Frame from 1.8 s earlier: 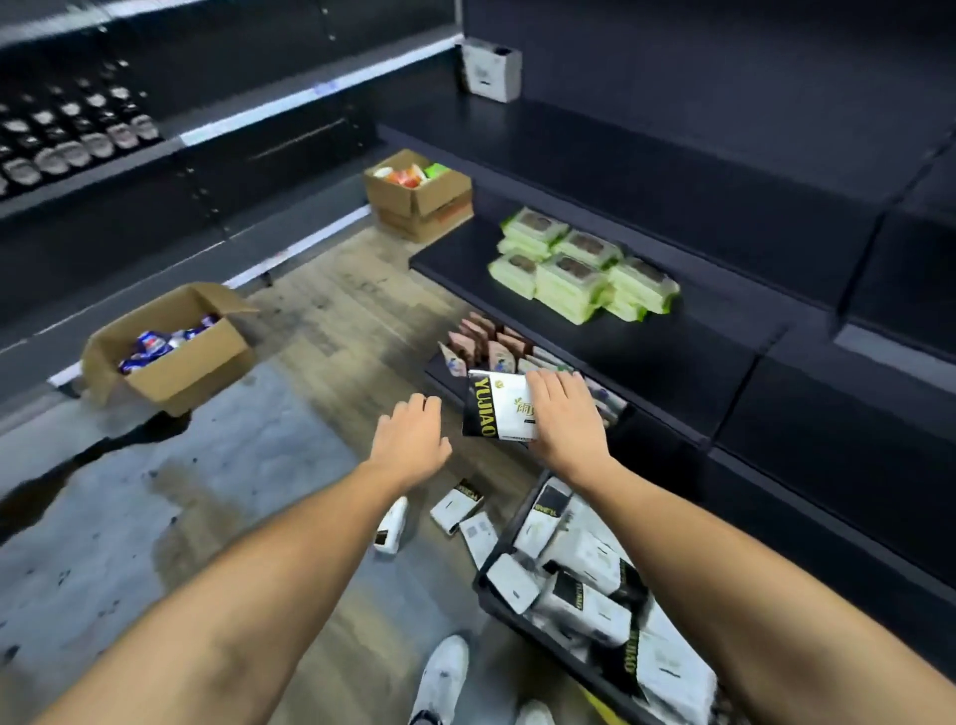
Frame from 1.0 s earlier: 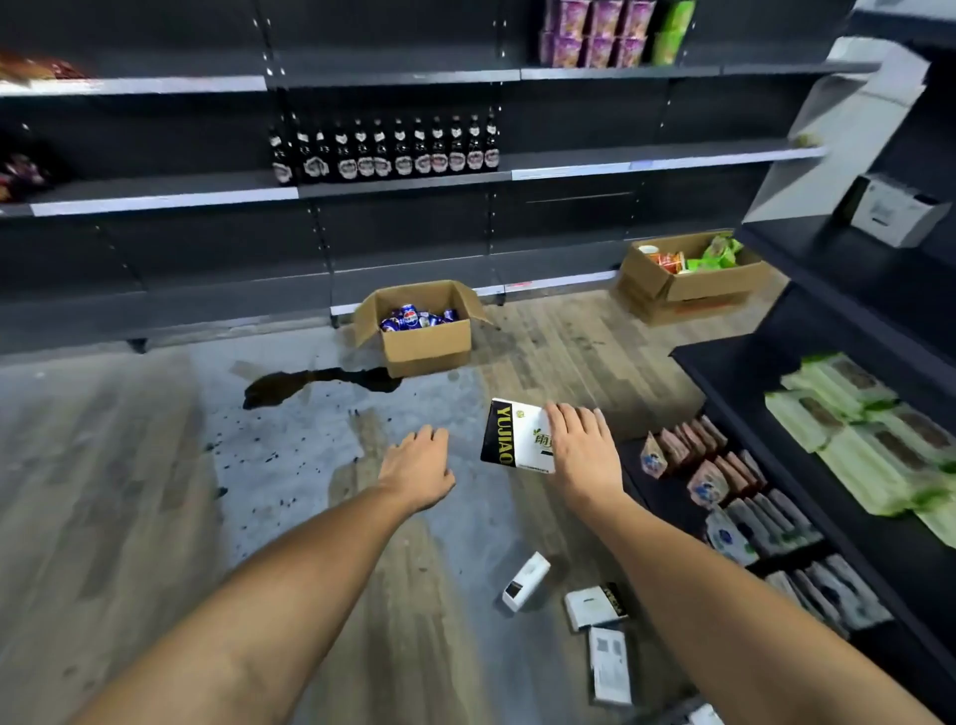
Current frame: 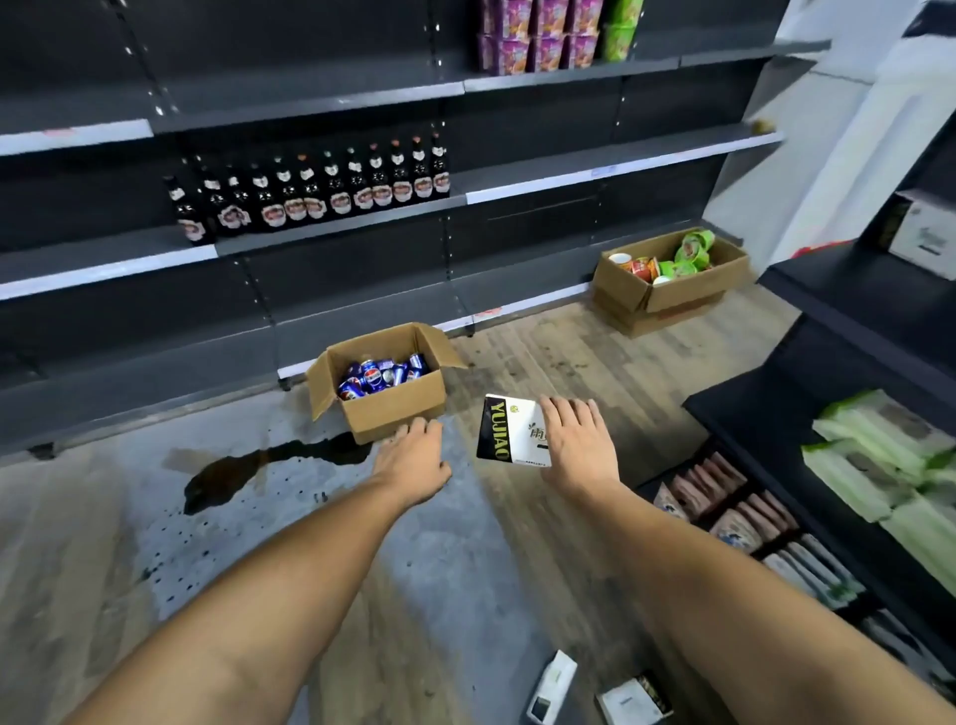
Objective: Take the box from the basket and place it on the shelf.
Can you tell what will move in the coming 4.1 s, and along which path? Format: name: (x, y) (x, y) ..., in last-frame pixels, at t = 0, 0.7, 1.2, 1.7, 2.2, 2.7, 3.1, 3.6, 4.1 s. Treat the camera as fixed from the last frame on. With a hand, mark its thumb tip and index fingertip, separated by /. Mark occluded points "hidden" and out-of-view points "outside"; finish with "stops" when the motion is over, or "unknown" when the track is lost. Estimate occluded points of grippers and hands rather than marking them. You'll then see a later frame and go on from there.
white and black YUJIAO box: (518, 431) (648, 391) (871, 408) outside outside outside outside outside outside
left hand: (446, 457)/(436, 430) (581, 372)/(587, 352) (777, 390)/(790, 361) (897, 330)/(908, 299) (928, 277)/(927, 252) outside outside (903, 277)/(913, 263) (896, 274)/(909, 260)
right hand: (546, 469)/(545, 401) (648, 433)/(687, 378) (877, 470)/(943, 403) outside outside outside outside outside outside

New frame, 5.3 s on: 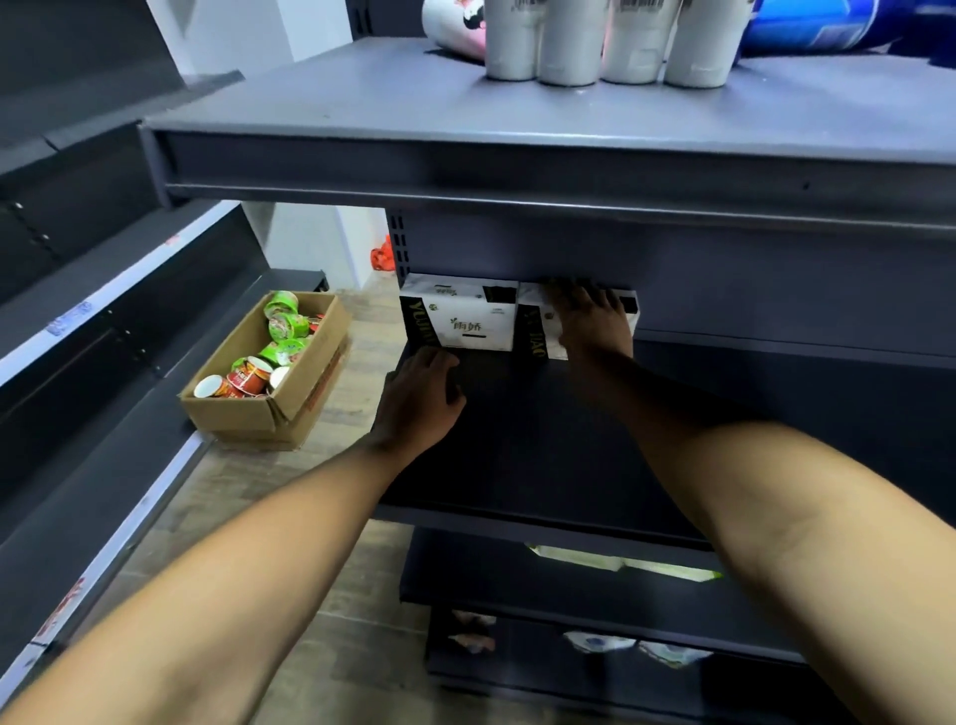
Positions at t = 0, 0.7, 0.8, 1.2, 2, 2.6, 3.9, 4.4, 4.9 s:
left hand: (453, 391)/(452, 364) (619, 493)/(623, 466) (670, 541)/(673, 513) outside outside outside outside outside outside
right hand: (570, 330)/(554, 273) (693, 503)/(727, 456) (744, 555)/(790, 507) outside unknown

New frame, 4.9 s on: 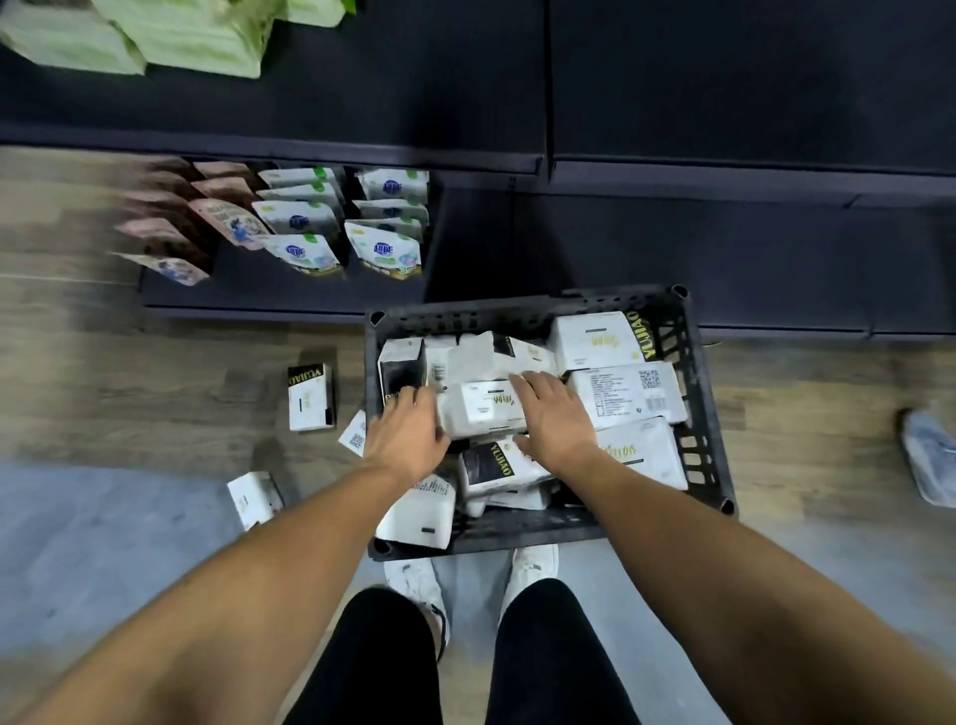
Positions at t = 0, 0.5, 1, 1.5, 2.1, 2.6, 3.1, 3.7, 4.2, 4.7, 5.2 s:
white and black YUJIAO box: (490, 407) (486, 406) (481, 361) (214, 284) outside outside outside outside hidden hidden hidden
left hand: (441, 428)/(431, 387) (436, 425)/(429, 387) (370, 403)/(357, 364) (15, 434)/outside outside outside outside outside unknown
right hand: (517, 431)/(516, 369) (510, 422)/(509, 373) (515, 393)/(512, 333) (279, 297)/(221, 215) outside unknown

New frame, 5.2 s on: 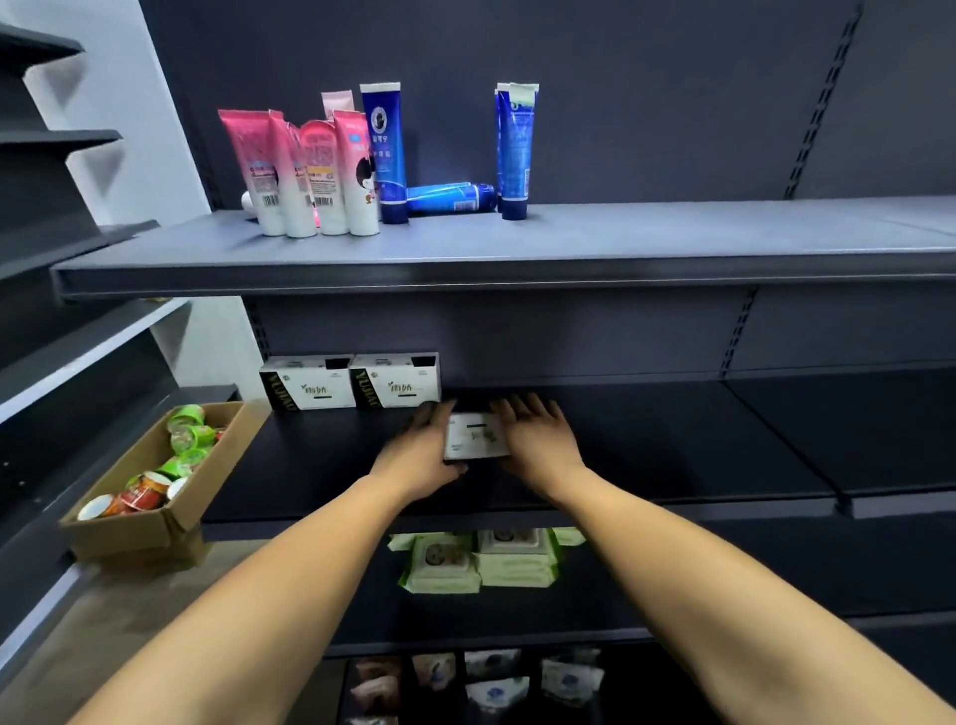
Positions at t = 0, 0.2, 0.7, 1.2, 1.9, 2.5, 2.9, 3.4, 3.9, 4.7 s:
white and black YUJIAO box: (480, 437) (469, 446) (474, 451) (478, 434) (479, 445) (469, 398) (476, 437) (485, 434) (479, 393) (470, 368)
left hand: (463, 466)/(453, 405) (439, 470)/(447, 420) (457, 494)/(458, 402) (469, 452)/(454, 389) (443, 455)/(433, 443) (467, 443)/(449, 408) (463, 446)/(442, 398) (415, 435)/(402, 425) (416, 421)/(408, 411) (410, 414)/(401, 405)
right hand: (507, 460)/(500, 406) (485, 483)/(491, 405) (500, 486)/(495, 405) (508, 457)/(503, 391) (488, 463)/(492, 400) (482, 415)/(520, 333) (493, 443)/(477, 389) (494, 457)/(468, 406) (489, 413)/(466, 371) (478, 386)/(460, 349)

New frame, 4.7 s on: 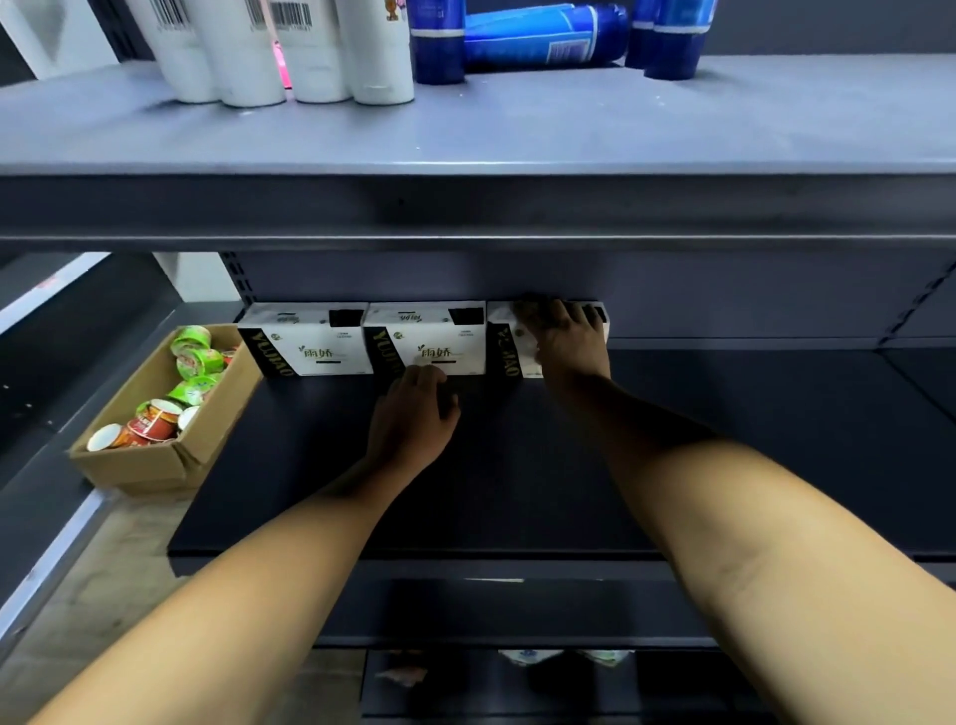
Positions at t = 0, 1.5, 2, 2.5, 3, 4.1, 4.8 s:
left hand: (452, 398)/(439, 382) outside/(722, 658) outside unknown
right hand: (544, 355)/(521, 301) outside unknown

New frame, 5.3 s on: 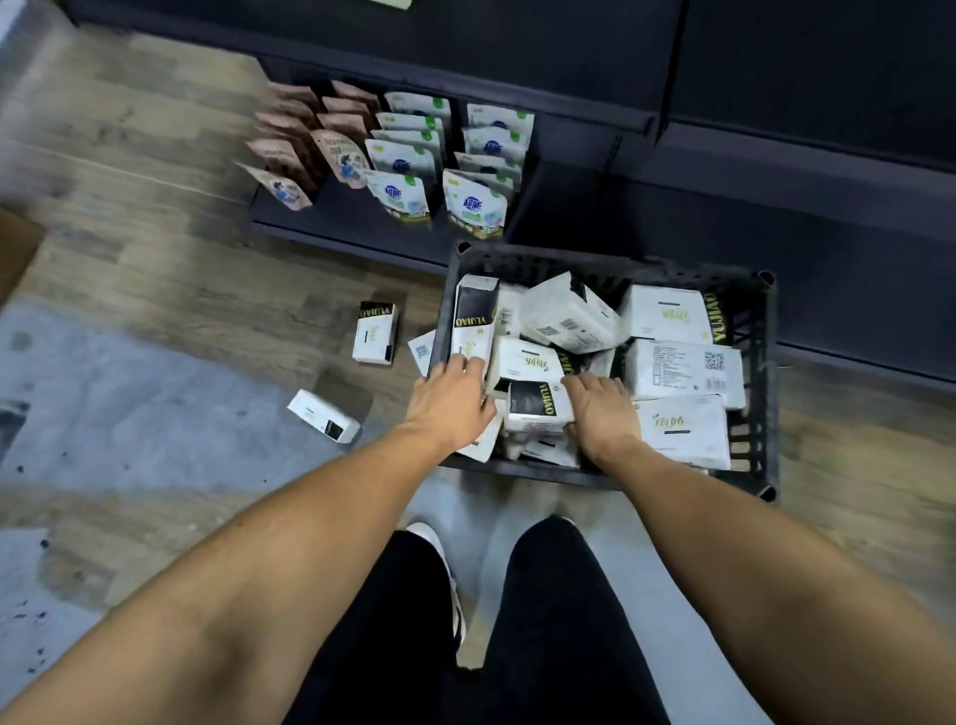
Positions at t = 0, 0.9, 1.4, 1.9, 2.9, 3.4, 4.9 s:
white and black YUJIAO box: (544, 405) (183, 229) outside outside outside outside outside
left hand: (490, 393)/(477, 363) outside outside outside outside outside outside
right hand: (571, 424)/(568, 382) (139, 213)/(35, 103) outside outside outside outside outside

